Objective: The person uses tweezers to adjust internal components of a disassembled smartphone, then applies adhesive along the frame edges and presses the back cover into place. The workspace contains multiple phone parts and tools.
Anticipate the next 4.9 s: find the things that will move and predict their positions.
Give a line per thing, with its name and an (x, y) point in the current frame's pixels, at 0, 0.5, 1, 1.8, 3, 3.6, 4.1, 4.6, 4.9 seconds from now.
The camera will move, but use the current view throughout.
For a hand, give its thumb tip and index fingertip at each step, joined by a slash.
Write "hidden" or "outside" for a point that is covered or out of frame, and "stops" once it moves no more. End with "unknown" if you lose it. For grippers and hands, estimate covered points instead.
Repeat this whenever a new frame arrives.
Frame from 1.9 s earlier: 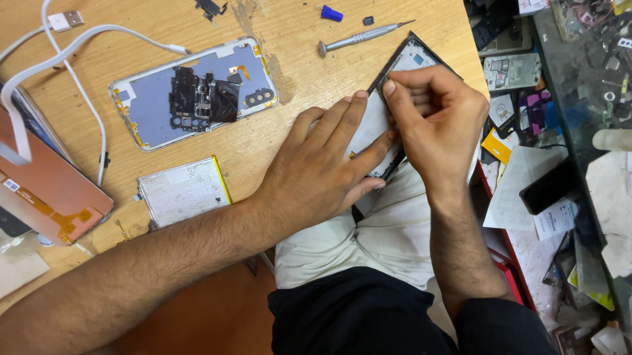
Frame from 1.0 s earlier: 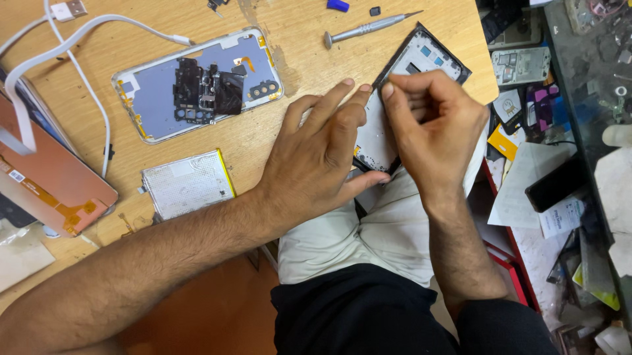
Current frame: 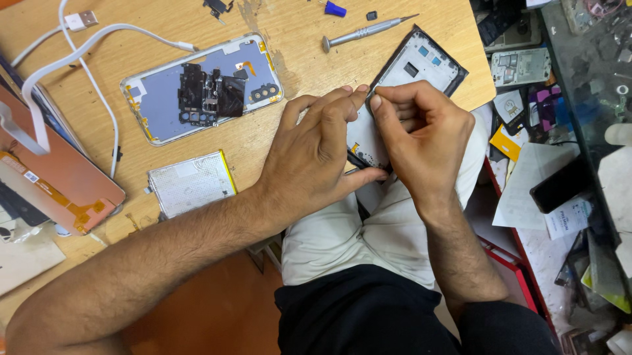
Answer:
black phone frame with silver inner plate: (401, 102) (402, 102) (403, 101) (424, 101) (418, 37) (406, 31) (388, 42) (409, 35) (404, 35)
black packet with yellow lettering: hidden hidden hidden hidden (424, 31) (412, 21) (379, 84) (396, 54) (396, 54)
small thin scraping blade: (372, 93) (365, 105) (368, 101) (436, 122) outside (439, 40) (447, 49) (452, 44) (440, 28)
left hand: (382, 182)/(358, 107) (381, 179)/(357, 107) (381, 182)/(358, 104) (399, 181)/(386, 101) (404, 75)/outside (384, 62)/(372, 12) (382, 65)/(355, 14) (382, 66)/(378, 24) (376, 66)/(382, 23)
right hand: (374, 100)/(379, 96) (371, 110)/(376, 104) (373, 107)/(376, 103) (449, 126)/(454, 115) outside (442, 44)/(455, 36) (449, 57)/(462, 44) (452, 53)/(467, 41) (441, 37)/(452, 24)

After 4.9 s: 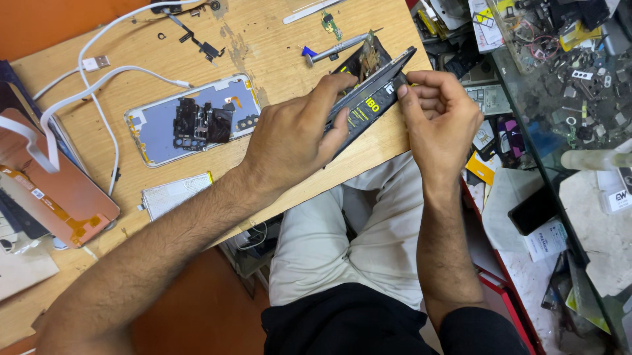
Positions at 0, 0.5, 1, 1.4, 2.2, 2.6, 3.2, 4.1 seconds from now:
small thin scraping blade: (402, 80) (398, 81) (397, 79) (378, 95) (355, 114) (353, 120) (345, 125) (401, 78)
right hand: (403, 87)/(411, 77) (399, 84)/(407, 81) (394, 86)/(400, 86) (386, 93)/(392, 96) (361, 109)/(365, 109) (358, 121)/(361, 124) (335, 130)/(343, 135) (397, 86)/(402, 93)

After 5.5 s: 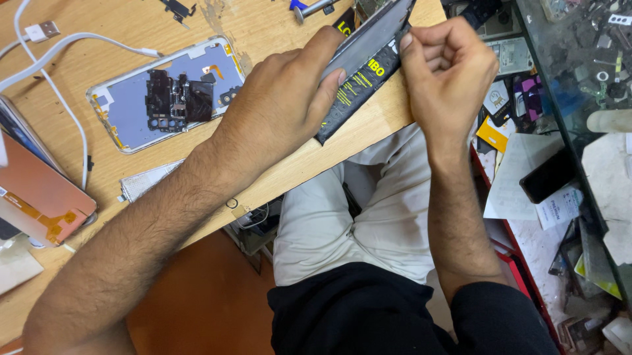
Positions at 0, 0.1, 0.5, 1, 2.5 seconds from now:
small thin scraping blade: (405, 33) (395, 42) (393, 43) (398, 40) (377, 50)
left hand: (344, 76)/(338, 45) (344, 75)/(338, 45) (342, 76)/(337, 45) (342, 77)/(338, 44) (332, 78)/(324, 52)
right hand: (407, 38)/(412, 40) (402, 41)/(407, 44) (401, 45)/(404, 50) (401, 44)/(408, 49) (382, 52)/(387, 58)

